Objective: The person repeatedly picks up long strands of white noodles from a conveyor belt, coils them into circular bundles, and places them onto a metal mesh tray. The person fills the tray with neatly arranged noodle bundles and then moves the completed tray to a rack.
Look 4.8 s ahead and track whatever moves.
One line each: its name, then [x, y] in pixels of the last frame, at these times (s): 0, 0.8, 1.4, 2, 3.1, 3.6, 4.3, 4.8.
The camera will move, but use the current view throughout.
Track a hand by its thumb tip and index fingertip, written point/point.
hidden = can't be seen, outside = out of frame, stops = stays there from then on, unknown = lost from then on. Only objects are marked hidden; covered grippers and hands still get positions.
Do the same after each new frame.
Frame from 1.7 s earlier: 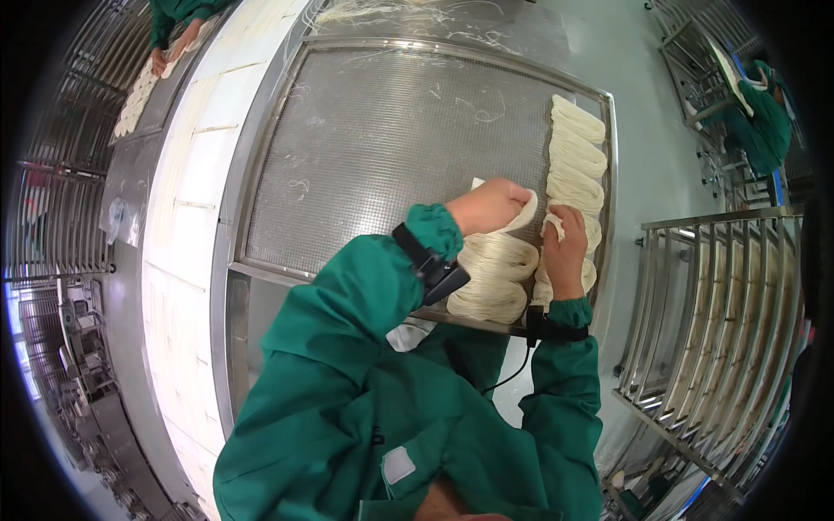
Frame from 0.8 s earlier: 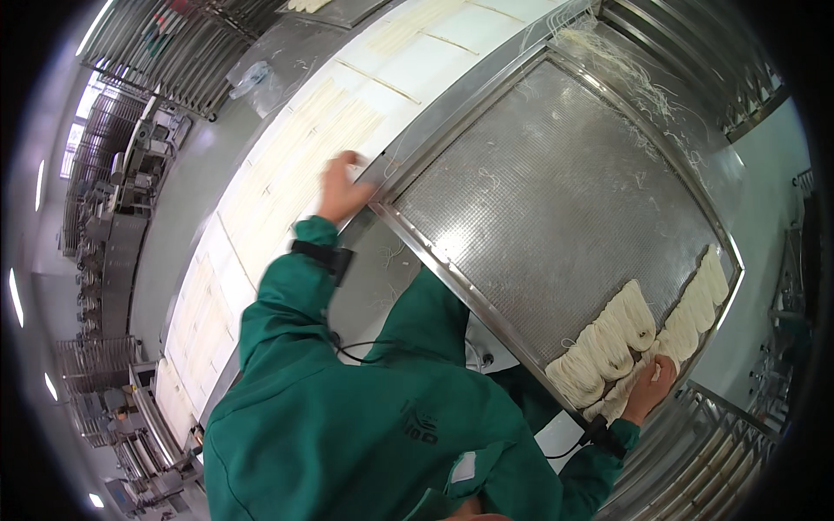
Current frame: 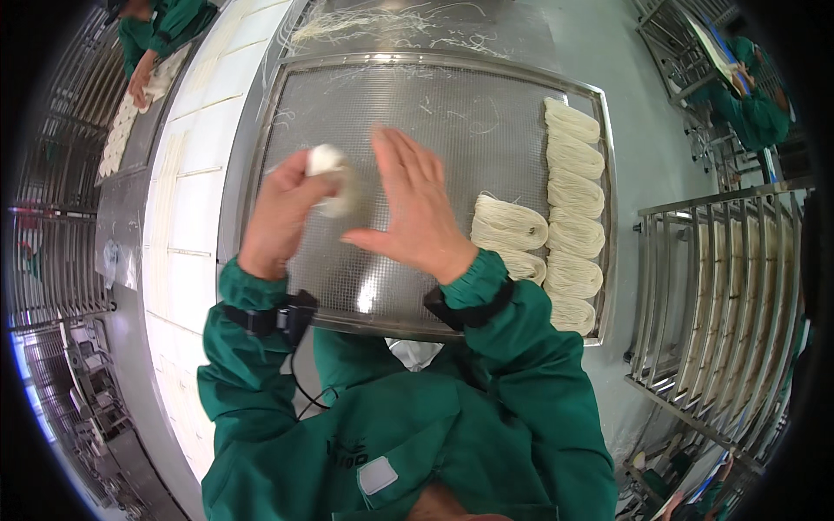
white noodle bundle: [331, 178] [512, 176] [509, 187] stops
white noodle bundle: hidden hidden hidden [186, 212] [463, 134] [523, 152] [514, 149] [514, 149]
left hand: [330, 174]/[338, 165] [506, 171]/[510, 169] [484, 164]/[489, 160] [201, 217]/[173, 217] [422, 110]/[424, 111] [525, 138]/[528, 136] [294, 114]/[289, 105] [236, 108]/[224, 119]
right hand: [372, 212]/[383, 141] [549, 194]/[546, 173] [542, 192]/[540, 187] [572, 209]/[572, 201] [522, 146]/[517, 137] [554, 161]/[553, 147] [566, 166]/[563, 154] [549, 154]/[544, 144]

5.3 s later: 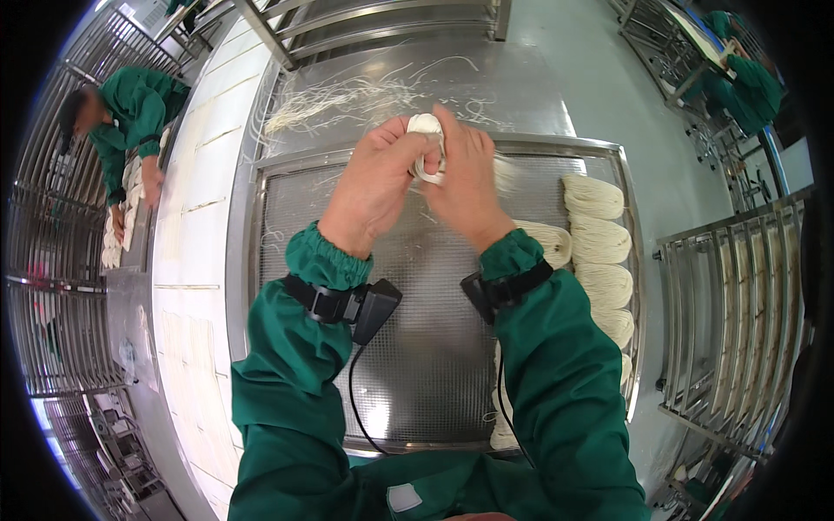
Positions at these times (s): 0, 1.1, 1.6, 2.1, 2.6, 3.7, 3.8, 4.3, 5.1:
white noodle bundle: [427, 146] [526, 207] stops
white noodle bundle: hidden hidden hidden [217, 368] [381, 432] [454, 412] [452, 412] [458, 410] [447, 430]
white noodle bundle: hidden hidden hidden hidden hidden hidden hidden [208, 354] [391, 380]
left hand: [430, 143]/[433, 140] [500, 179]/[505, 175] [278, 363]/[260, 340] [223, 378]/[219, 381] [373, 451]/[383, 442] [428, 398]/[432, 385] [421, 402]/[424, 389] [221, 359]/[199, 356] [370, 382]/[373, 373]
right hand: [421, 177]/[434, 113] [557, 205]/[556, 205] [583, 245]/[583, 236] [522, 334]/[519, 327] [389, 437]/[384, 410] [485, 421]/[483, 418] [490, 417]/[488, 415] [499, 420]/[493, 412] [438, 380]/[428, 351]

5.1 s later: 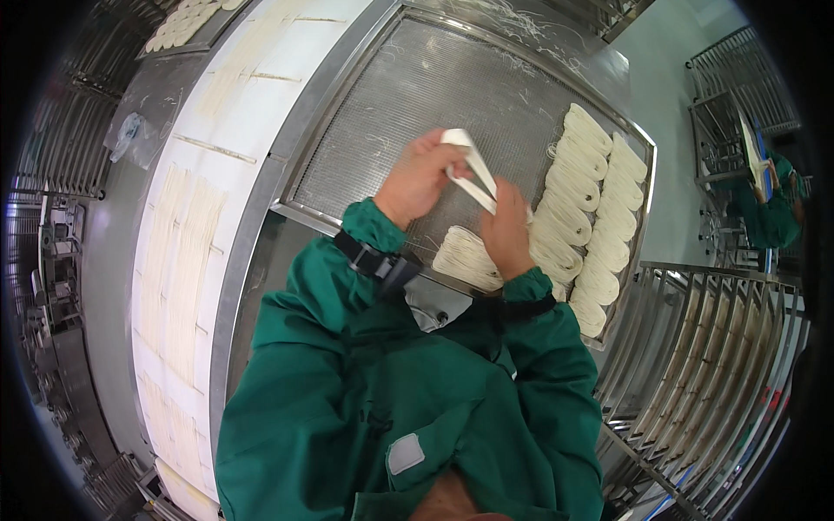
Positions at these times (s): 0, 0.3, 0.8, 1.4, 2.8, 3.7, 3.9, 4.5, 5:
white noodle bundle: [470, 169] [459, 202] [506, 231] [492, 223] stops
white noodle bundle: hidden hidden hidden [268, 77] [509, 181] stops
white noodle bundle: hidden hidden hidden hidden hidden [275, 50] [291, 41] [506, 38] [490, 133]
left hand: [460, 155]/[466, 150] [429, 176]/[430, 174] [502, 219]/[510, 212] [281, 98]/[245, 70] [497, 178]/[503, 173] [311, 60]/[275, 38] [305, 50]/[274, 46] [509, 57]/[516, 57] [461, 110]/[463, 108]
right hand: [483, 211]/[492, 176] [509, 234]/[505, 212] [520, 247]/[520, 236] [551, 252]/[554, 244] [537, 210]/[536, 188] [561, 222]/[563, 213] [567, 224]/[568, 216] [492, 83]/[524, 43] [532, 167]/[528, 149]

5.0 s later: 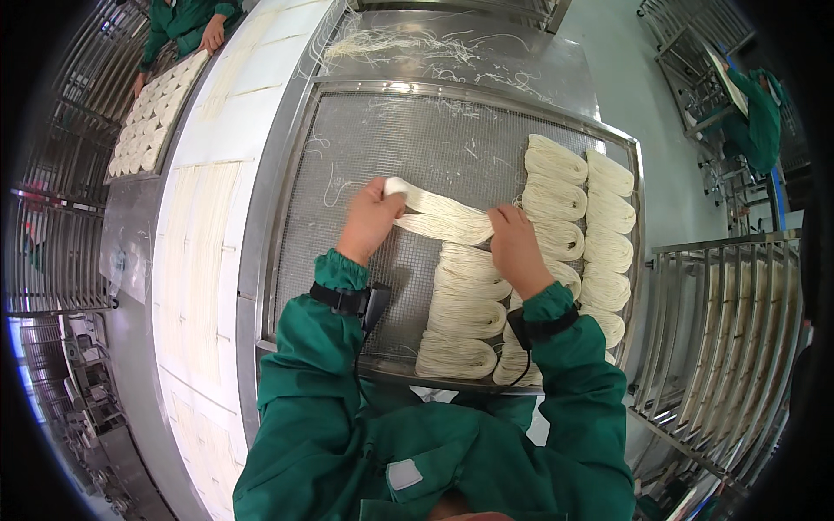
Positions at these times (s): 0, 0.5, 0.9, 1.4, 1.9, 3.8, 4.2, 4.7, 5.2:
white noodle bundle: [440, 215] [493, 227] [482, 229] stops
white noodle bundle: hidden hidden hidden [253, 88] [344, 47] [485, 184] stops
white noodle bundle: hidden hidden hidden hidden hidden [211, 247] [223, 196] [437, 90] [478, 133]
left hand: [403, 199]/[406, 193] [487, 208]/[493, 196] [396, 172]/[399, 161] [264, 99]/[245, 103] [344, 47]/[356, 43] [219, 273]/[183, 262] [224, 199]/[230, 210] [412, 70]/[416, 76] [459, 120]/[460, 121]
right hand: [499, 231]/[490, 212] [514, 242]/[512, 230] [532, 242]/[534, 233] [555, 250]/[552, 242] [479, 154]/[482, 110] [557, 210]/[556, 205] [518, 204]/[519, 198] [458, 121]/[453, 90] [523, 150]/[516, 134]

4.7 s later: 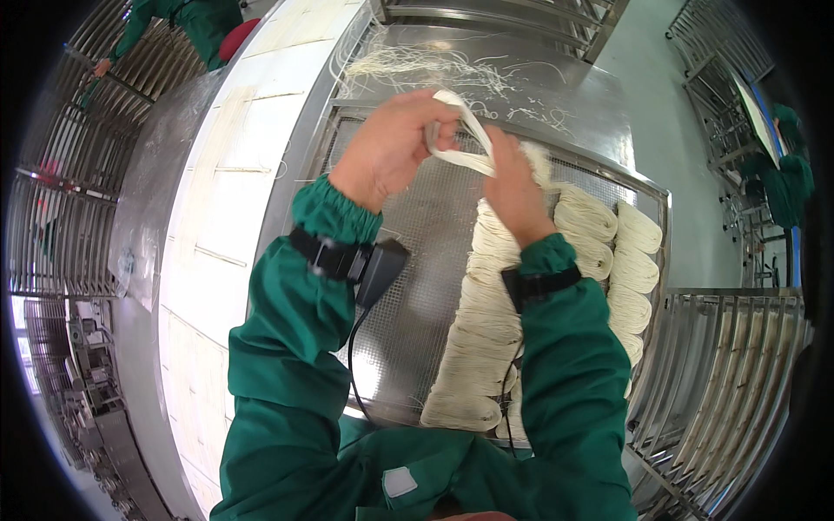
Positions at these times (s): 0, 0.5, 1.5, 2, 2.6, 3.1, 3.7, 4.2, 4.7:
white noodle bundle: [469, 137] [507, 181] [518, 194] stops
white noodle bundle: hidden hidden hidden [217, 389] [271, 389] [345, 359] [402, 384] [389, 375] [388, 374]
white noodle bundle: hidden hidden hidden hidden hidden hidden hidden [205, 396] [216, 321]
left hand: [443, 113]/[447, 121] [489, 166]/[490, 166] [339, 287]/[336, 267] [225, 403]/[201, 395] [278, 410]/[283, 400] [297, 340]/[300, 339] [393, 378]/[403, 366] [305, 366]/[294, 346] [227, 319]/[220, 322]
right hand: [488, 167]/[485, 132] [553, 200]/[548, 182] [561, 250]/[561, 241] [469, 378]/[463, 376] [342, 435]/[327, 408] [414, 381]/[405, 366] [416, 401]/[412, 397] [426, 394]/[422, 387] [426, 397]/[420, 390]

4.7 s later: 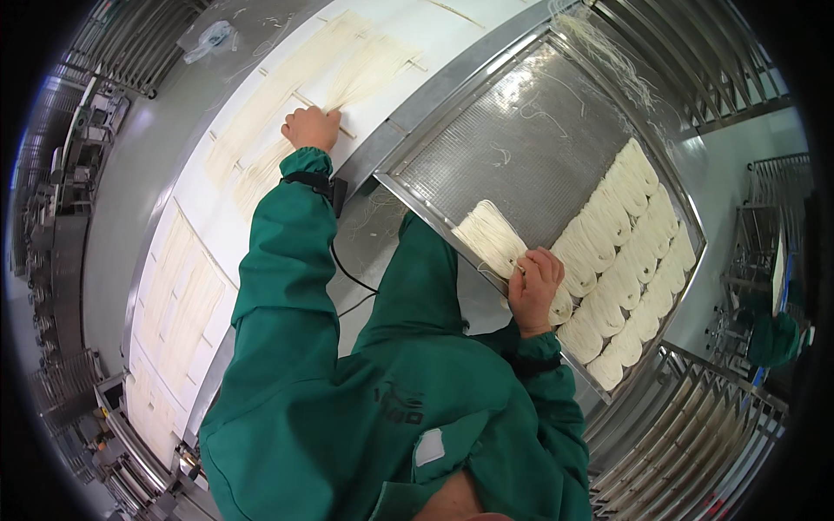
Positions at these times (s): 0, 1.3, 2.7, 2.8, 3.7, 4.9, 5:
white noodle bundle: [331, 107] [538, 215] [527, 212] stops
white noodle bundle: hidden hidden [543, 102] [587, 128] [563, 195] [550, 181] [550, 181]
white noodle bundle: hidden hidden hidden hidden hidden [492, 45] [556, 81]
left hand: [336, 115]/[317, 118] [540, 219]/[548, 219] [559, 125]/[565, 128] [584, 132]/[590, 135] [559, 182]/[568, 180] [513, 67]/[513, 74] [574, 94]/[576, 101]
right hand: [518, 272]/[521, 261] [557, 241]/[564, 227] [555, 174]/[591, 144] [553, 162]/[587, 131] [569, 212]/[574, 203] [578, 178]/[589, 161] [569, 142]/[599, 115]

